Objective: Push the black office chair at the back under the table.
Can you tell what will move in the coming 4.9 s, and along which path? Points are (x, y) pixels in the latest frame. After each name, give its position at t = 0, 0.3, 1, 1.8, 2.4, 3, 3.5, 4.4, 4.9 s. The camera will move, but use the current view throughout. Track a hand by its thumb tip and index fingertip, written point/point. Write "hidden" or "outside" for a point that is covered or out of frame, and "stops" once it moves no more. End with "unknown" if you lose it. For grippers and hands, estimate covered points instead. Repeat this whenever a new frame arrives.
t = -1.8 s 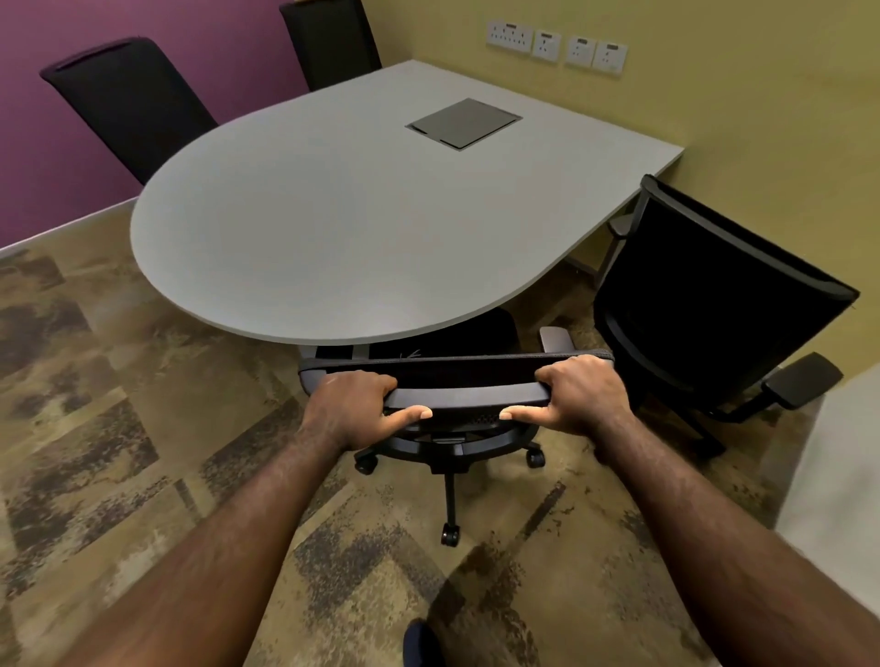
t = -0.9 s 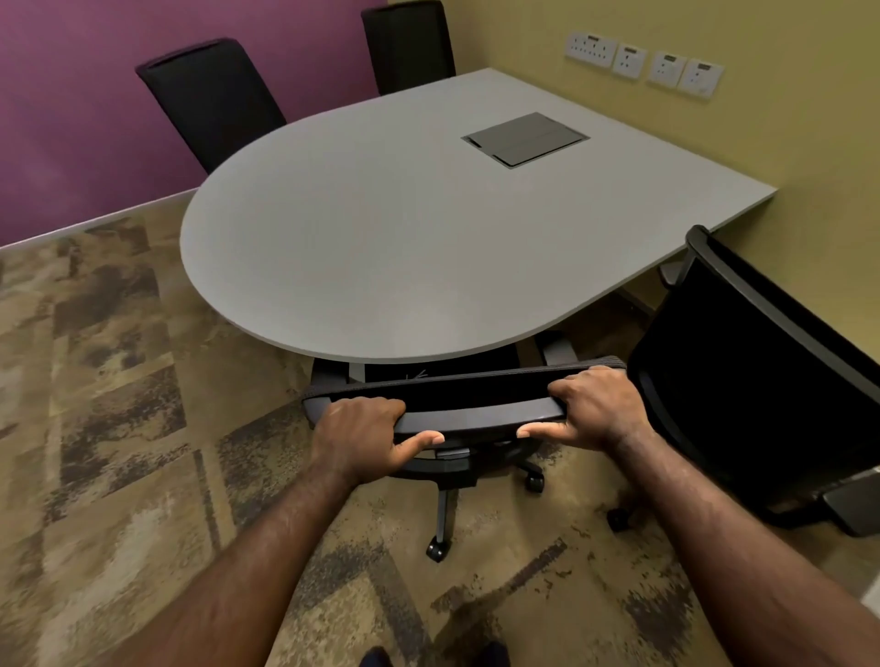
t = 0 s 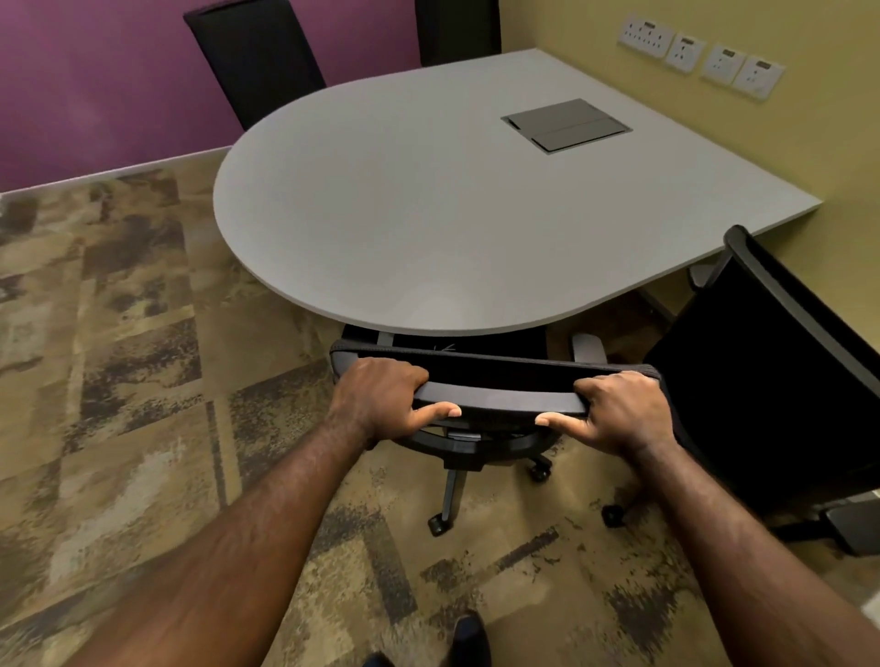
black office chair: (478, 417) (492, 400) (515, 378) (492, 407) (445, 405) (422, 419) (380, 408) (437, 446) (440, 427)
left hand: (458, 405)/(410, 395) (490, 381)/(437, 378) (530, 353)/(475, 352) (500, 398)/(444, 402) (425, 403)/(374, 407) (378, 425)/(329, 428) (302, 395)/(260, 392) (355, 487)/(315, 466) (386, 423)/(342, 415)
right hand: (535, 409)/(595, 415) (562, 382)/(618, 379) (594, 360)/(645, 359) (572, 394)/(622, 385) (506, 401)/(558, 393) (465, 423)/(520, 417) (382, 402)/(445, 407) (447, 513)/(513, 514) (468, 436)/(529, 443)

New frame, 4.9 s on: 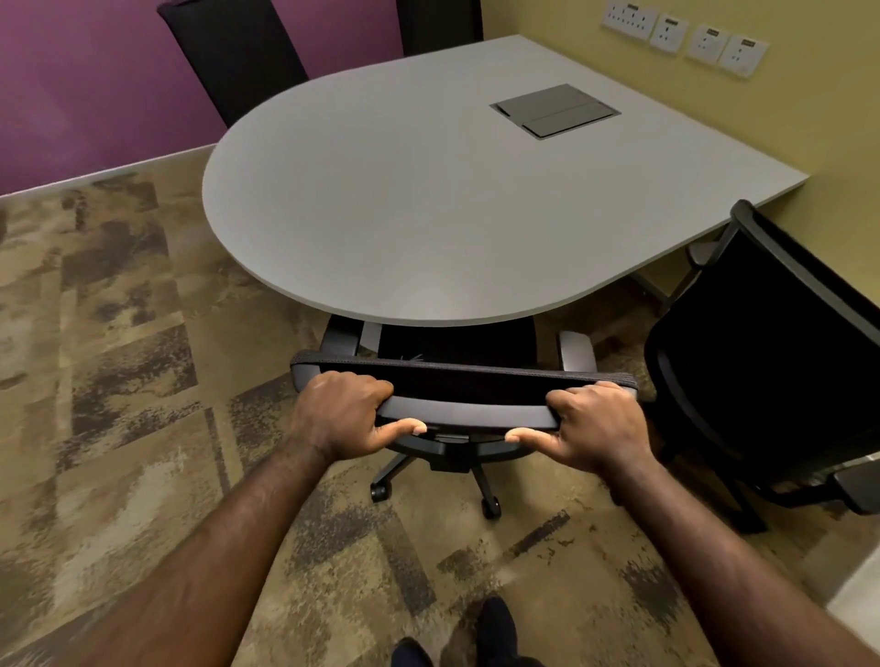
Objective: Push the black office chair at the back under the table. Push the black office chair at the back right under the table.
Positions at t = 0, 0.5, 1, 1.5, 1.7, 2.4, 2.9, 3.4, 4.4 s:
black office chair: (458, 417) (471, 365) (469, 337) (468, 327) (469, 325) (468, 328) (605, 290) stops
left hand: (425, 412)/(375, 407) (453, 341)/(404, 351) (449, 308)/(404, 318) (454, 297)/(408, 307) (454, 294)/(408, 304) (455, 304)/(416, 297) (541, 286)/(519, 218) (727, 265)/(708, 194) (788, 284)/(790, 253)
right hand: (508, 419)/(568, 423) (524, 344)/(580, 340) (516, 309)/(567, 309) (517, 297)/(566, 295) (517, 294)/(566, 291) (523, 310)/(552, 285) (625, 311)/(691, 254) (814, 298)/outside (823, 331)/(869, 327)

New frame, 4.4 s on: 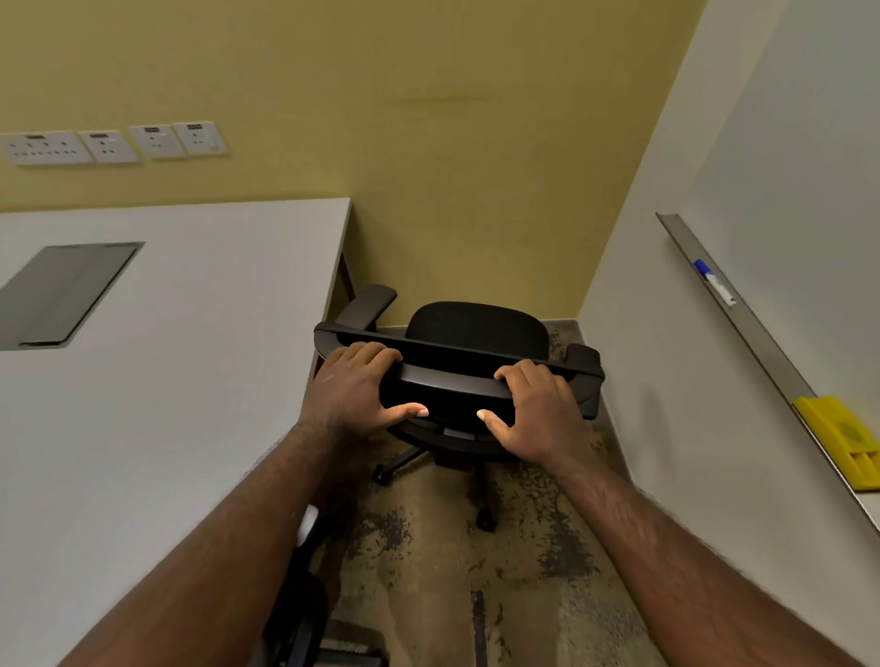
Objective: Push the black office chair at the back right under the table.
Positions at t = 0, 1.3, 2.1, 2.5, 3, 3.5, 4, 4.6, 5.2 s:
black office chair: (461, 392) (562, 408) (603, 420) (551, 395) (482, 383) (475, 383) (472, 386) (474, 385) (481, 405)
left hand: (425, 405)/(397, 356) (546, 434)/(533, 436) (592, 401)/(549, 394) (432, 368)/(408, 361) (399, 387)/(373, 373) (420, 415)/(363, 396) (424, 404)/(361, 408) (423, 406)/(357, 402) (426, 426)/(364, 424)
right hand: (483, 412)/(501, 377) (658, 409)/(656, 403) (667, 414)/(679, 379) (492, 320)/(510, 314) (406, 356)/(413, 342) (371, 383)/(408, 371) (358, 401)/(388, 372) (362, 377)/(383, 382) (373, 404)/(392, 404)

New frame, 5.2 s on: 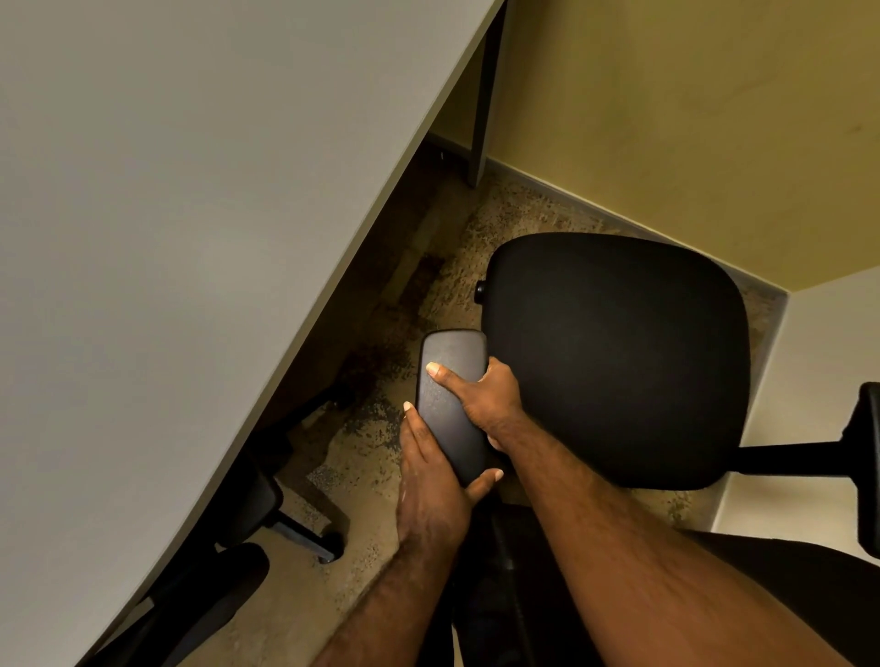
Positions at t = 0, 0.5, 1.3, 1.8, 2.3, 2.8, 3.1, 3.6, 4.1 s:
black office chair: (612, 454) (627, 462) (685, 546) (685, 546) (685, 546) (698, 551) (693, 533) (661, 483) (570, 394)
left hand: (503, 465)/(400, 401) (506, 444)/(401, 380) (827, 653)/(645, 425) unknown
right hand: (430, 366)/(463, 360) (452, 363)/(488, 326) outside unknown

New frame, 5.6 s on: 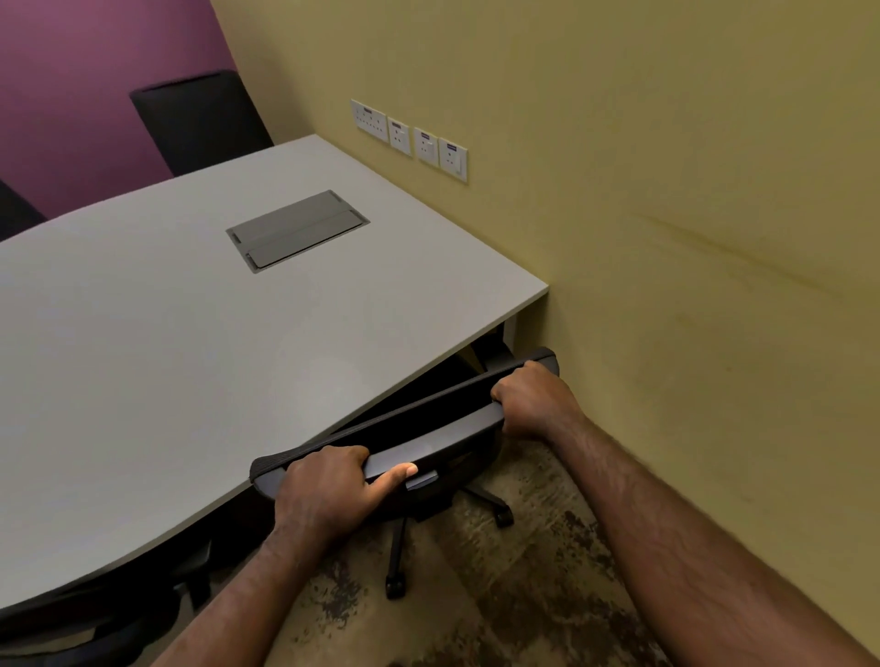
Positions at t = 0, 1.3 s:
black office chair: (419, 447) (434, 395)
left hand: (411, 461)/(355, 484) (446, 358)/(406, 383)
right hand: (509, 412)/(510, 413) (486, 344)/(509, 318)

